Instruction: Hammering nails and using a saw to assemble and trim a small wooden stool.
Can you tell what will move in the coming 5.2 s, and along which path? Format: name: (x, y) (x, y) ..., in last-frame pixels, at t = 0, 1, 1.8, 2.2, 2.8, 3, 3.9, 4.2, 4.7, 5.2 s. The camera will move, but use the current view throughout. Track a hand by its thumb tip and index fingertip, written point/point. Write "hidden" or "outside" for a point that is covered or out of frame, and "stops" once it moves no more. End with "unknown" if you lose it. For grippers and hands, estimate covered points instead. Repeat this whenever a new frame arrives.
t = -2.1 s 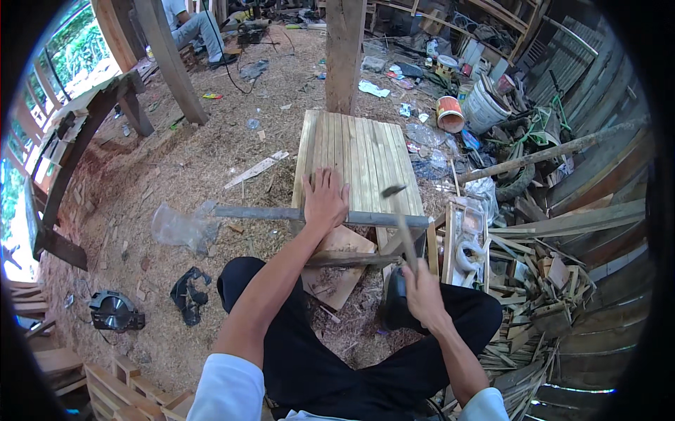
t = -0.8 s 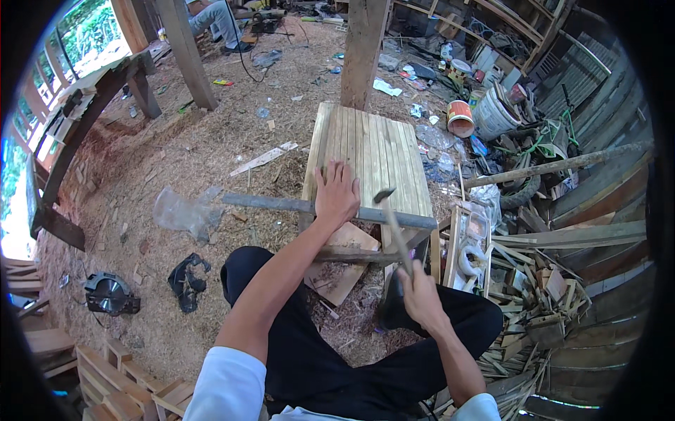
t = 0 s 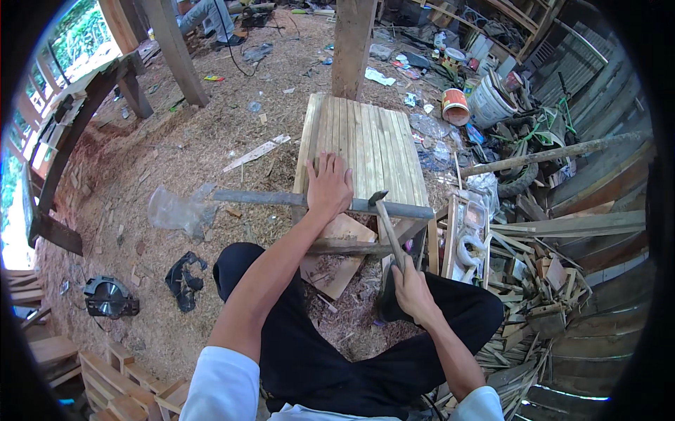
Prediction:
wooden-handled hammer: (390, 232) (413, 211) (401, 213) (397, 210) (406, 211) (449, 208) (467, 247) stops
hand saw with dark handle: hidden hidden hidden hidden hidden (424, 240) (424, 240) (424, 240) (417, 251) (460, 222)
left hand: (349, 172)/(338, 158) (347, 170)/(336, 155) (351, 174)/(342, 161) (376, 195)/(378, 181) (385, 178)/(390, 168) (425, 191)/(420, 174) (420, 257)/(423, 253) (393, 269)/(395, 262) (395, 272)/(391, 267) (419, 236)/(416, 232)
right hand: (395, 264)/(401, 264) (410, 259)/(413, 262) (411, 246)/(418, 247) (410, 236)/(416, 228) (415, 241)/(419, 233) (460, 241)/(455, 236) (459, 260)/(457, 256) (398, 289)/(396, 284) (404, 280)/(400, 283) (449, 233)/(443, 235)

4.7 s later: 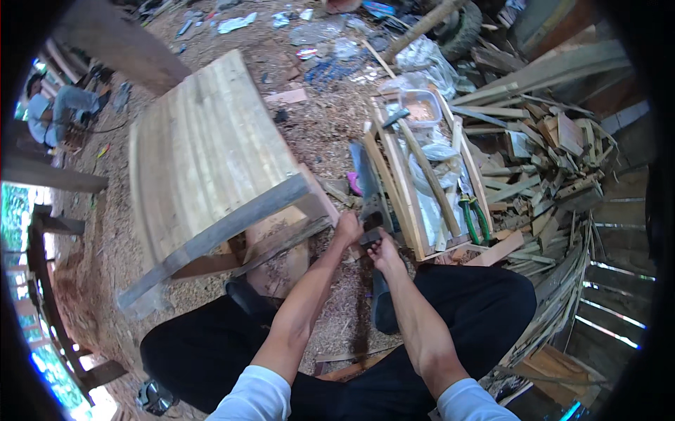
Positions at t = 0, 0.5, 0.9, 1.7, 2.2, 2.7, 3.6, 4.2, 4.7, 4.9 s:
hand saw with dark handle: (368, 195) (375, 155) hidden hidden (204, 251) (188, 266) (191, 295) (183, 307) (182, 301) (185, 292)
slatted wooden stool with gray edge strip: (209, 161) (209, 161) (202, 149) (222, 145) (208, 160) (210, 144) (206, 161) (205, 161) (204, 161) (201, 166)
left hand: (363, 223)/(358, 218) (320, 215)/(320, 204) (153, 230)/(154, 242) (206, 269)/(203, 268) (215, 271)/(223, 276) (216, 262)/(208, 243) (197, 266)/(206, 275) (201, 256)/(209, 272) (203, 257)/(209, 267) (202, 262)/(208, 270)
right hand: (378, 227)/(376, 233) (369, 179)/(364, 185) (324, 166)/(337, 173) (373, 107)/(374, 111) (303, 298)/(312, 308) (286, 312)/(286, 323) (264, 312)/(282, 327) (254, 328)/(276, 341) (257, 324)/(273, 336) (253, 315)/(271, 331)

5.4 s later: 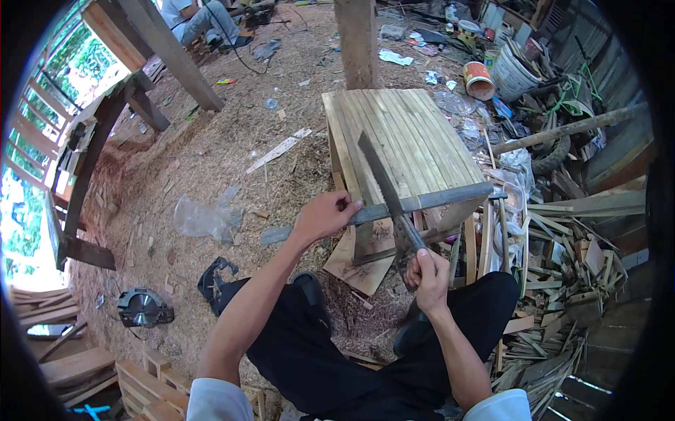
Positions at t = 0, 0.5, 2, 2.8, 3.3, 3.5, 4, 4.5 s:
hand saw with dark handle: (393, 202) (396, 207) (400, 215) (389, 236) (391, 237) (386, 225) (383, 219) (391, 238)
slatted wooden stool with gray edge strip: (400, 151) (403, 149) (338, 135) (337, 137) stops
left hand: (360, 203)/(346, 207) (370, 226)/(352, 223) (377, 206)/(378, 216) (369, 206)/(369, 222) (368, 211)/(369, 222) (368, 213)/(368, 218) (370, 211)/(369, 221) (372, 209)/(372, 219)
right hand: (422, 250)/(417, 273) (413, 252)/(407, 273) (427, 261)/(423, 282) (402, 290)/(405, 297) (411, 294)/(412, 306) (408, 275)/(411, 290) (405, 271)/(408, 284) (414, 298)/(416, 309)

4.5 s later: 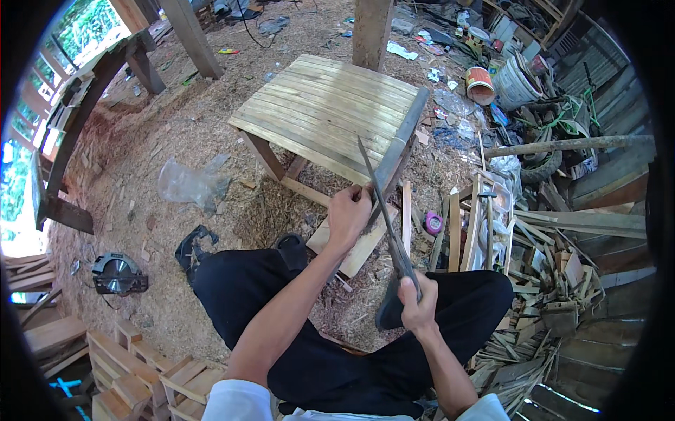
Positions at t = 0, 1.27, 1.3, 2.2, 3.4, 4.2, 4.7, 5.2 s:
hand saw with dark handle: (385, 215) (382, 201) (382, 205) (386, 214) (400, 213) (380, 217) stops
right hand: (404, 277)/(404, 290) (402, 257)/(403, 274) (402, 259)/(403, 275) (410, 268)/(410, 288) (413, 264)/(405, 274) (390, 267)/(395, 279) (394, 280)/(397, 288) (398, 271)/(399, 286)

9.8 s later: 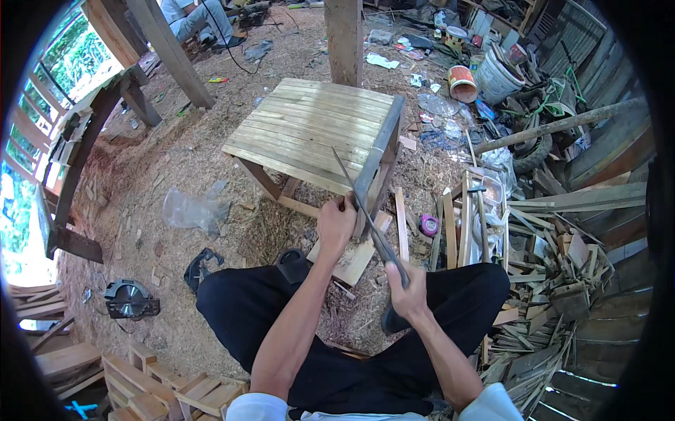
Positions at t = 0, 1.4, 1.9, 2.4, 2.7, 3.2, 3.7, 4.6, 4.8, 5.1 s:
hand saw with dark handle: (367, 217) (335, 201) (313, 216) (295, 194) (292, 190) (283, 190) (278, 185) (284, 202) (282, 196) (286, 194)
slatted wooden stool with gray edge strip: (317, 132) (308, 138) (310, 150) (313, 145) stops
left hand: (350, 195)/(349, 205) (313, 219)/(300, 211) (283, 216)/(288, 235) (280, 219)/(289, 236) (283, 219)/(292, 236) (280, 223)/(291, 240) (279, 222)/(291, 240) (276, 221)/(287, 239) (284, 220)/(294, 238) (276, 222)/(287, 239)
right hand: (385, 259)/(391, 275) (376, 243)/(380, 263) (361, 243)/(378, 256) (323, 197)/(348, 216) (313, 191)/(339, 210) (304, 189)/(327, 207) (300, 179)/(327, 197) (301, 203)/(324, 221) (294, 198)/(318, 210) (310, 195)/(338, 206)

